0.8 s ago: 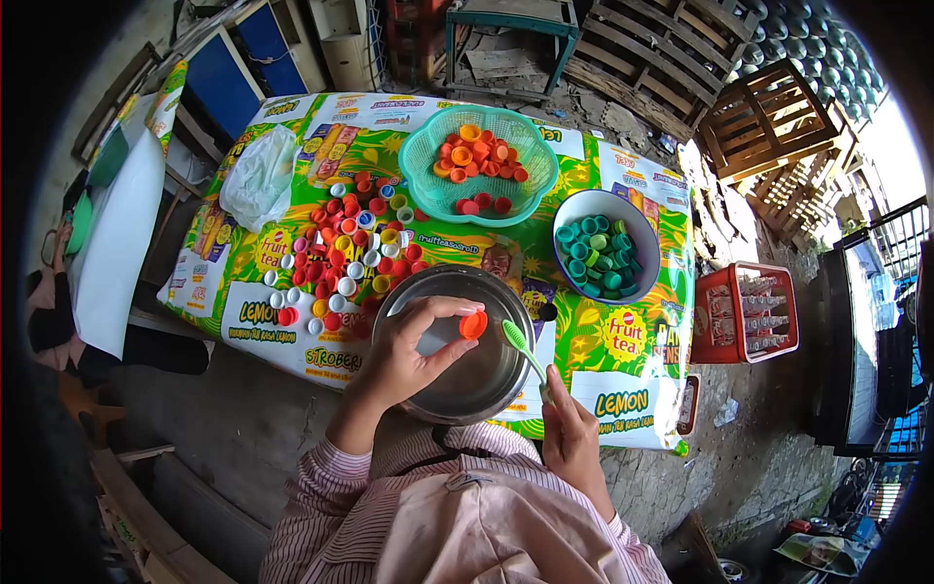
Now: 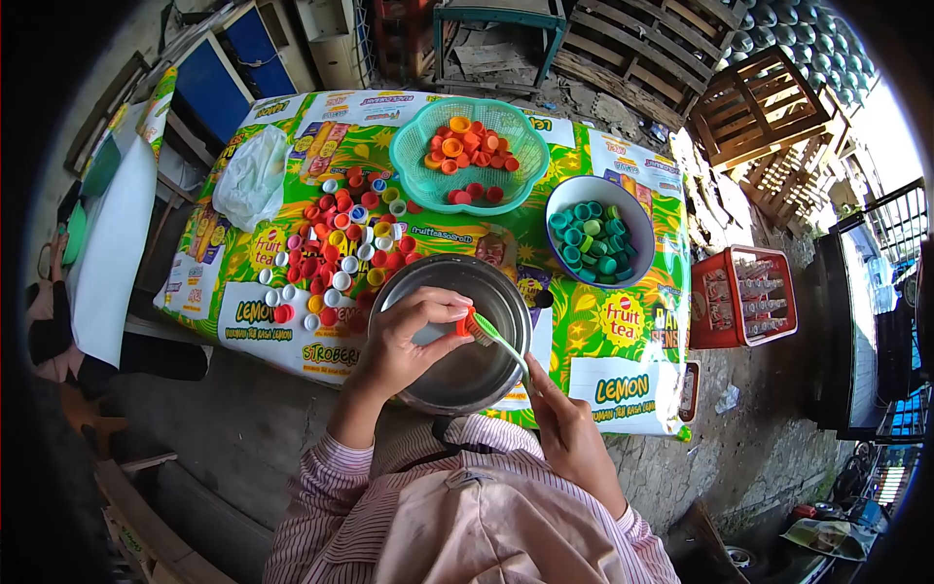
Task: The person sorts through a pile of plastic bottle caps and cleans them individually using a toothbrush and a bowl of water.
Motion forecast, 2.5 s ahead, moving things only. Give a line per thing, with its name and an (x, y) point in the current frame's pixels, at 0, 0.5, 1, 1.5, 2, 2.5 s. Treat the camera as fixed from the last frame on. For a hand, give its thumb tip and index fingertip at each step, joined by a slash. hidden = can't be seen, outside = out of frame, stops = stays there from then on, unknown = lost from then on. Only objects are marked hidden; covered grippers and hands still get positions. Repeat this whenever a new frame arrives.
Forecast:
orange bottle cap: (466, 323) (463, 323) (462, 330) (455, 335) (452, 328) (439, 333)
green and white toothbrush: (509, 349) (515, 357) (513, 362) (509, 368) (498, 367) (481, 373)
left hand: (468, 339)/(459, 314) (460, 344)/(461, 306) (453, 352)/(462, 312) (446, 357)/(454, 313) (445, 354)/(450, 312) (433, 360)/(433, 322)
right hand: (535, 408)/(532, 355) (546, 408)/(541, 359) (549, 412)/(539, 364) (538, 425)/(537, 370) (526, 426)/(519, 370) (520, 429)/(508, 369)

